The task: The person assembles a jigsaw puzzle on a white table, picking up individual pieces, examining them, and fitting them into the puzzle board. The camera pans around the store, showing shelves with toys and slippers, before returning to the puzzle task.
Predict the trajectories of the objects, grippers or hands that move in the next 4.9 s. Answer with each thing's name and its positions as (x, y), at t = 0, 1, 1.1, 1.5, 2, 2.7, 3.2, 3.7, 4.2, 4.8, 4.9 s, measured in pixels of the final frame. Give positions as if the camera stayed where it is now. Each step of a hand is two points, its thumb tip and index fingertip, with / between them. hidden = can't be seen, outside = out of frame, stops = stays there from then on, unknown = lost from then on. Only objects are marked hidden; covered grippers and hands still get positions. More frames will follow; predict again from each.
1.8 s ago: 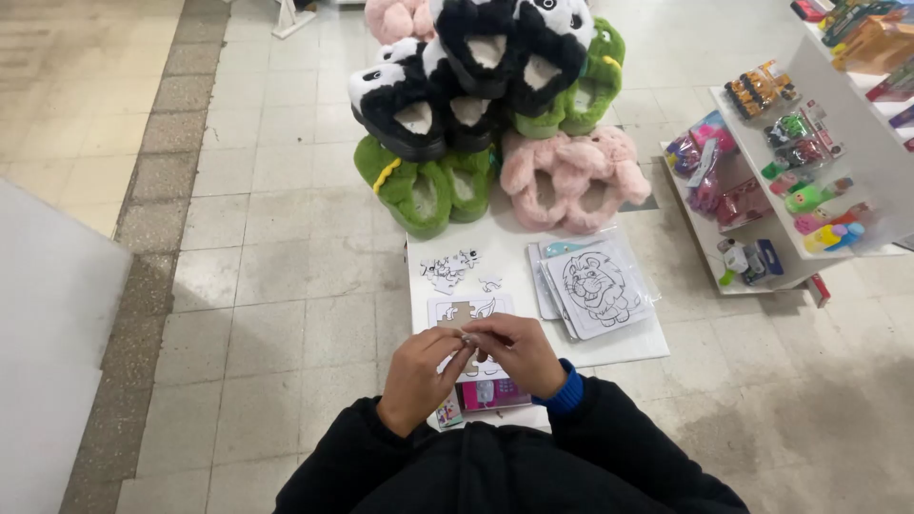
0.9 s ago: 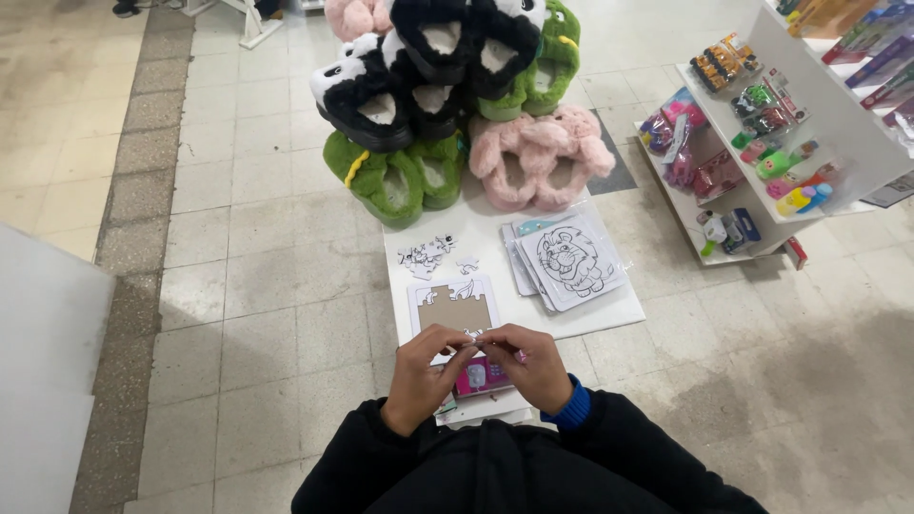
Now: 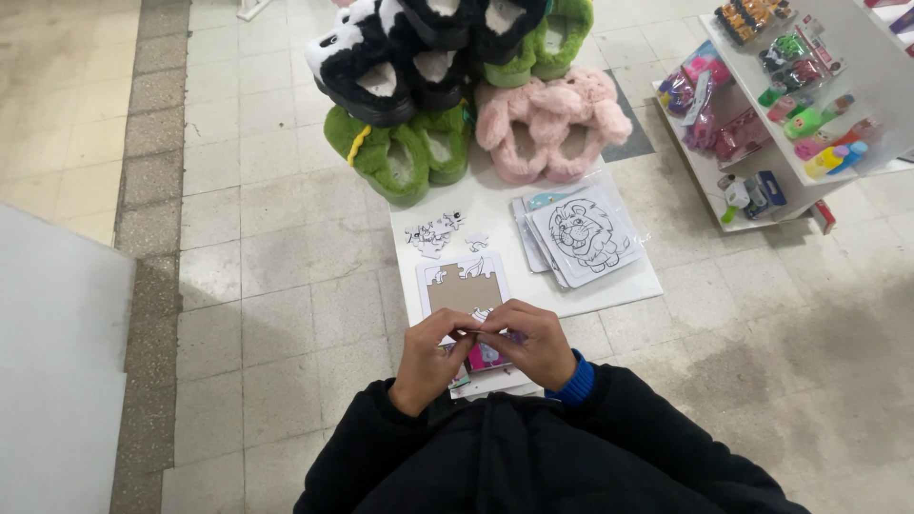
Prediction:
white jigsaw piece with black lines: (476, 331) (479, 316) (481, 318) (479, 317) (476, 322) (479, 325) (478, 326) (480, 327) (481, 322) (478, 312) (477, 313)
left hand: (475, 335)/(477, 320) (469, 324)/(473, 306) (475, 332)/(479, 307) (482, 336)/(474, 310) (481, 334)/(476, 304) (473, 337)/(475, 314) (472, 339)/(477, 315) (480, 331)/(478, 328) (475, 324)/(477, 316) (472, 323)/(461, 299) (471, 322)/(465, 301)
right hand: (483, 336)/(484, 325) (493, 320)/(484, 306) (494, 320)/(487, 307) (490, 326)/(483, 304) (488, 328)/(483, 312) (484, 329)/(482, 314) (486, 329)/(482, 311) (489, 324)/(482, 318) (494, 320)/(486, 315) (494, 321)/(491, 303) (494, 321)/(490, 303)

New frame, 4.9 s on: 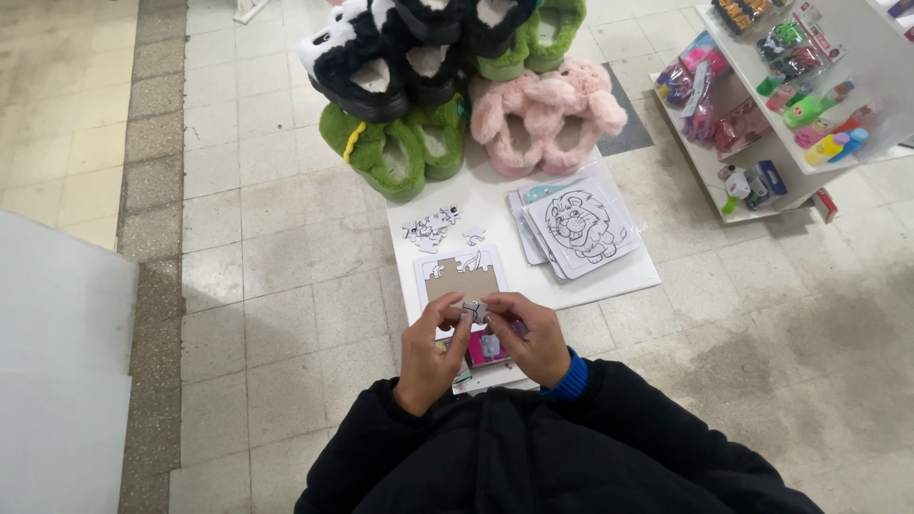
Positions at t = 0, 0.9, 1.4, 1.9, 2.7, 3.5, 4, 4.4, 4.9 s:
white jigsaw piece with black lines: (474, 310) (477, 319) (481, 319) (479, 319) (480, 322) (511, 312) (505, 295) (471, 315) (479, 286)
left hand: (468, 319)/(462, 299) (475, 324)/(470, 318) (473, 321)/(468, 316) (476, 324)/(474, 315) (478, 326)/(476, 320) (464, 323)/(458, 314) (457, 327)/(455, 316) (461, 317)/(466, 310) (446, 311)/(450, 301)
right hand: (492, 318)/(487, 300) (483, 327)/(481, 316) (486, 330)/(479, 312) (486, 322)/(481, 316) (485, 326)/(484, 324) (516, 302)/(513, 308) (513, 301)/(504, 287) (487, 307)/(473, 286) (485, 290)/(481, 279)

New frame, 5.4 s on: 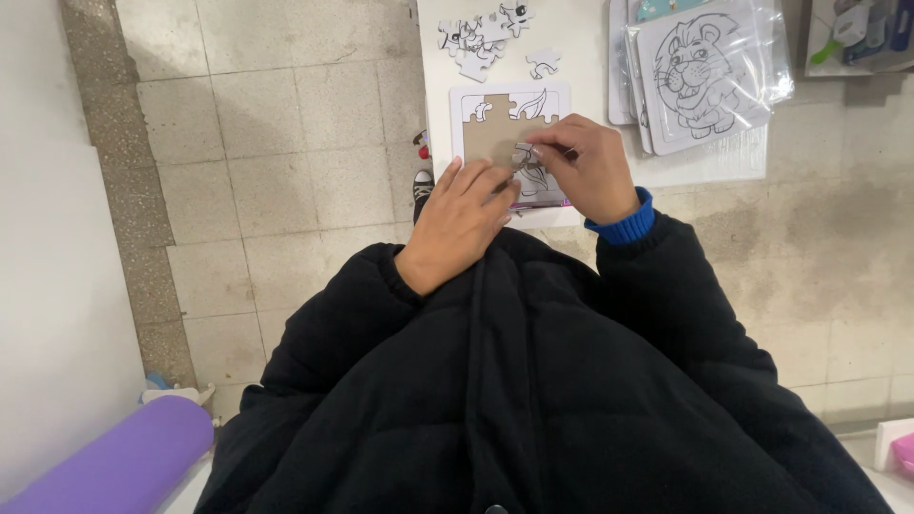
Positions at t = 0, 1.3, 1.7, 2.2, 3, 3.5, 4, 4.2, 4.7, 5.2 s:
white jigsaw piece with black lines: (526, 154) (517, 161) (529, 144) (543, 64) (519, 43) stops
mostly white jigsaw piece: hidden hidden hidden hidden hidden (505, 37) (535, 34) (557, 52) (534, 96) (543, 130)
left hand: (504, 220)/(515, 186) (502, 210)/(510, 184) (502, 208)/(510, 182) (503, 210)/(518, 188) (502, 209)/(522, 185) (501, 213)/(521, 188) (503, 212)/(522, 187) (504, 208)/(523, 183) (503, 209)/(522, 184) (502, 201)/(518, 178)
right hand: (537, 150)/(530, 137) (534, 166)/(516, 128) (550, 139)/(544, 99) (559, 66)/(552, 43) (540, 76)/(544, 33) (504, 54)/(501, 13) (542, 26)/(539, 12) (560, 31)/(544, 31) (533, 103)/(521, 83) (550, 129)/(535, 103)

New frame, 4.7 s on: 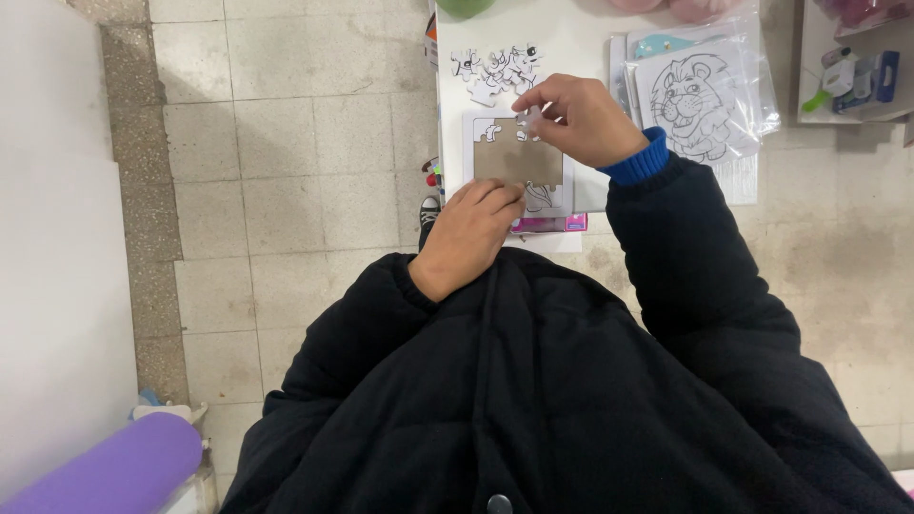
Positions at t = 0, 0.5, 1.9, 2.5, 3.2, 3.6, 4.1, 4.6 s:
mostly white jigsaw piece: (533, 120) (542, 153) (532, 163) (546, 166) stops
right hand: (532, 127)/(520, 108) (549, 150)/(533, 126) (544, 162)/(540, 147) (550, 162)/(548, 151) (545, 171)/(547, 153) (543, 173)/(543, 158) (579, 196)/(548, 171) (564, 198)/(547, 176)

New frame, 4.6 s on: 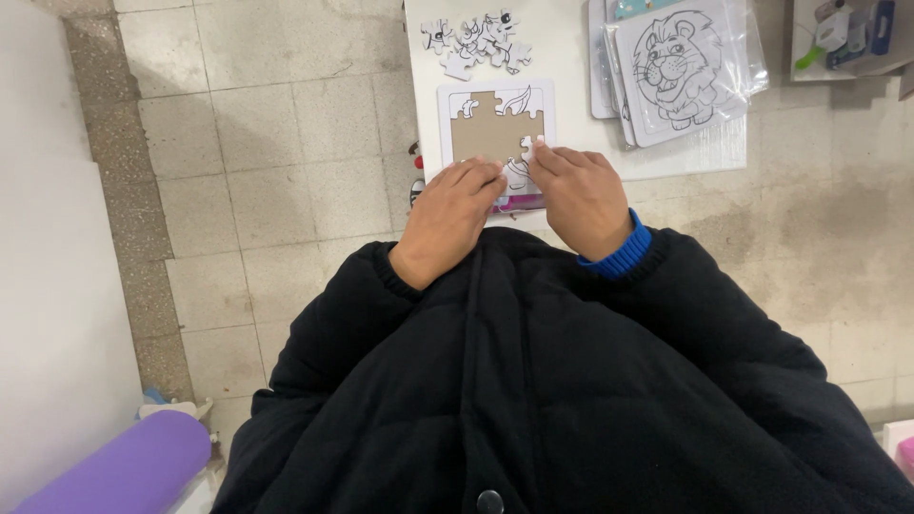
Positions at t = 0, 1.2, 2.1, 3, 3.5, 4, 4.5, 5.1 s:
white jigsaw piece with black lines: (498, 56) (528, 73) (559, 120) (550, 142) (527, 148) (539, 143) (541, 128) (536, 124)
mostly white jigsaw piece: (531, 147) (547, 166) stops
left hand: (489, 203)/(502, 181) (486, 200)/(501, 179) (486, 197)/(494, 179) (515, 180)/(510, 143) (522, 148)/(522, 151) (513, 156)/(518, 149) (528, 208)/(540, 166) (519, 200)/(536, 162)
right hand: (552, 182)/(534, 160) (526, 87)/(543, 60) (569, 121)/(555, 105) (557, 141)/(553, 139) (539, 150)/(529, 130) (549, 146)/(538, 130) (549, 128)/(545, 115) (538, 141)/(541, 111)

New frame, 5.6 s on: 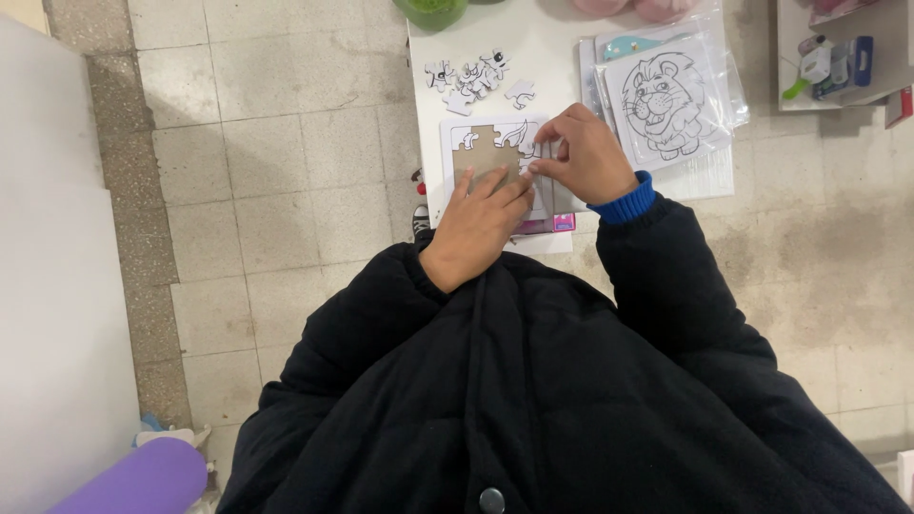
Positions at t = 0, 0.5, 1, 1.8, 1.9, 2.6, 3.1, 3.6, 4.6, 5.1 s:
white jigsaw piece with black lines: (530, 153) (536, 139) (511, 91) (516, 125) stops
white jigsaw piece with black pattern: hidden hidden hidden (493, 142) (498, 186) (494, 250) (520, 328) (494, 319) (460, 269) (463, 268)
left hand: (512, 218)/(528, 191) (514, 223)/(533, 193) (504, 221)/(520, 200) (474, 190)/(471, 162) (490, 204)/(487, 175) (488, 262)/(482, 241) (513, 339)/(509, 325) (496, 343)/(483, 322) (450, 282)/(454, 265) (405, 291)/(418, 229)
right hand: (534, 170)/(540, 143) (545, 148)/(551, 140) (507, 102)/(511, 80) (507, 138)/(510, 137) (508, 180)/(509, 176) (506, 241)/(503, 251) (534, 319)/(537, 324) (499, 307)/(501, 313) (471, 266)/(473, 279) (478, 282)/(451, 255)

